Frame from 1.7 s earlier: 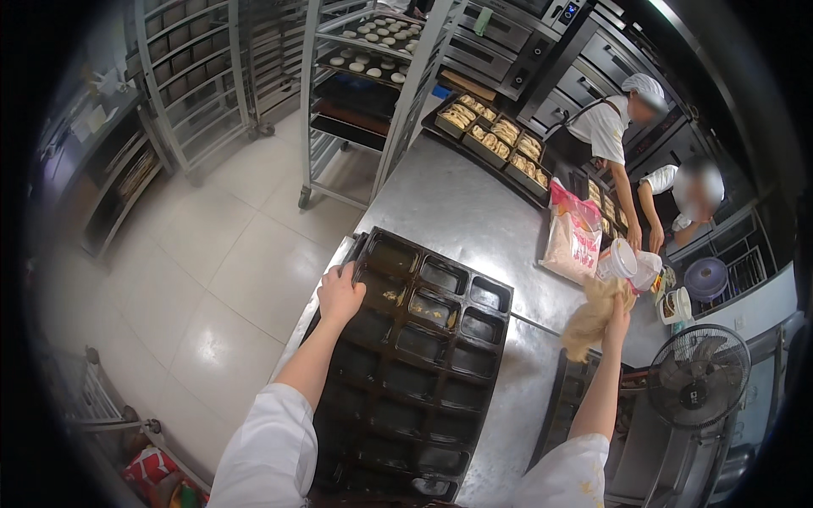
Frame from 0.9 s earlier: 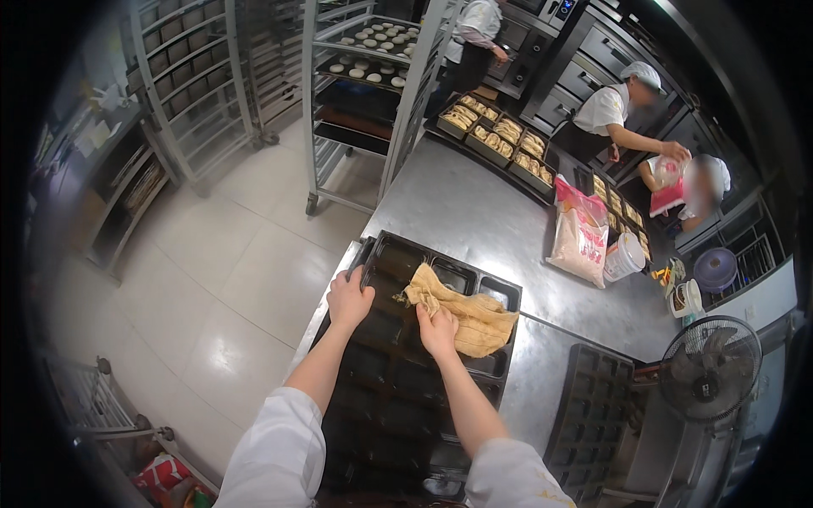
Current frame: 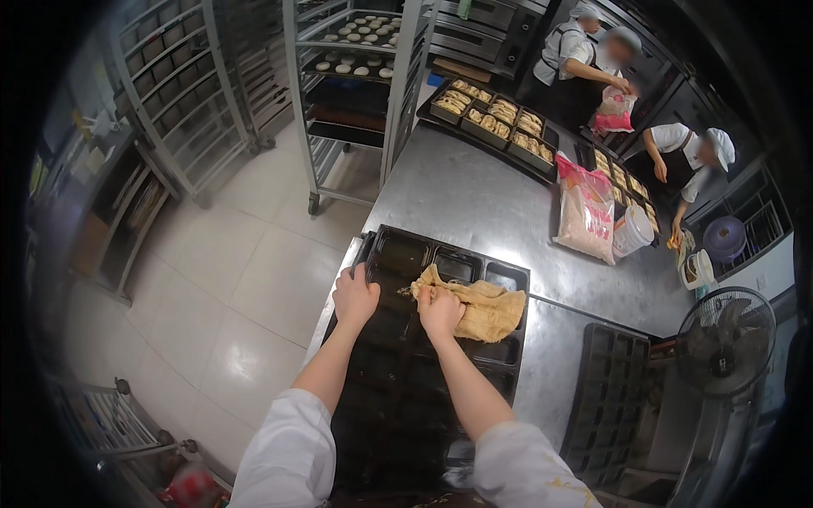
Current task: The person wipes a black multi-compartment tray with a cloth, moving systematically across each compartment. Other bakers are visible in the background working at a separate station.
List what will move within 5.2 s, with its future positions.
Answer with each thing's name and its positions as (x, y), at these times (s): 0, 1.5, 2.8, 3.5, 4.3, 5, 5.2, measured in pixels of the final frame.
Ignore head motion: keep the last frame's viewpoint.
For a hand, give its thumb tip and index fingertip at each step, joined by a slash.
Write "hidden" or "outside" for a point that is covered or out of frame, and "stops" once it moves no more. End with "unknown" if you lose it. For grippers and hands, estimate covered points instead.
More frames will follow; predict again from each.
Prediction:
tan cleaning cloth: (475, 309) (474, 307) (481, 321) (482, 321) (504, 330) (562, 345) (578, 309)
right hand: (420, 290)/(430, 295) (419, 291)/(426, 296) (418, 296)/(426, 293) (417, 301)/(424, 299) (467, 311)/(474, 310) (604, 316)/(604, 310) (604, 299)/(601, 291)

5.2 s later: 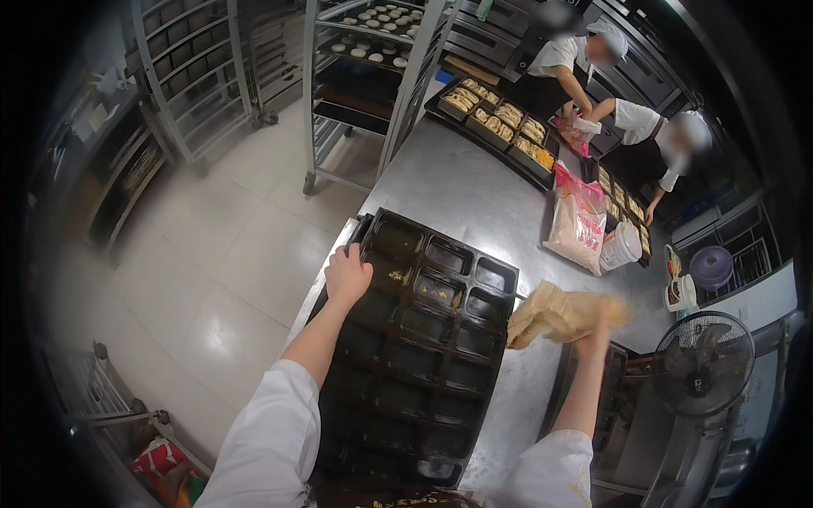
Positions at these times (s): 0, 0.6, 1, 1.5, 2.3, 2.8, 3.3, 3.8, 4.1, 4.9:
tan cleaning cloth: (563, 315) (544, 285) (485, 272) (488, 277) (569, 322) (494, 310) (475, 300) (482, 317) (531, 318) (483, 294)
right hand: (589, 308)/(587, 300) (533, 282)/(530, 274) (467, 313)/(468, 296) (460, 308)/(465, 297) (585, 323)/(591, 328) (495, 282)/(488, 279) (464, 300)/(465, 291) (460, 309)/(463, 298) (528, 290)/(538, 287) (435, 289)/(438, 287)

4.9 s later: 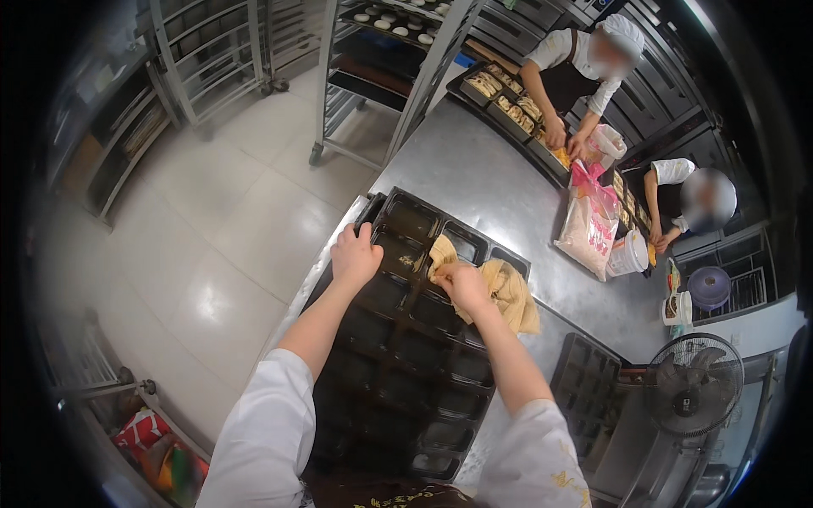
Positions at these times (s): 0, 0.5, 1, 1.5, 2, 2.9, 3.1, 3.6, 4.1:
right hand: (445, 278)/(448, 275) (458, 277)/(460, 275) (440, 271)/(442, 269) (439, 277)/(438, 272) (443, 265)/(445, 263) (438, 269)/(440, 264) (424, 276)/(424, 276) (480, 269)/(483, 268) (424, 271)/(423, 268)

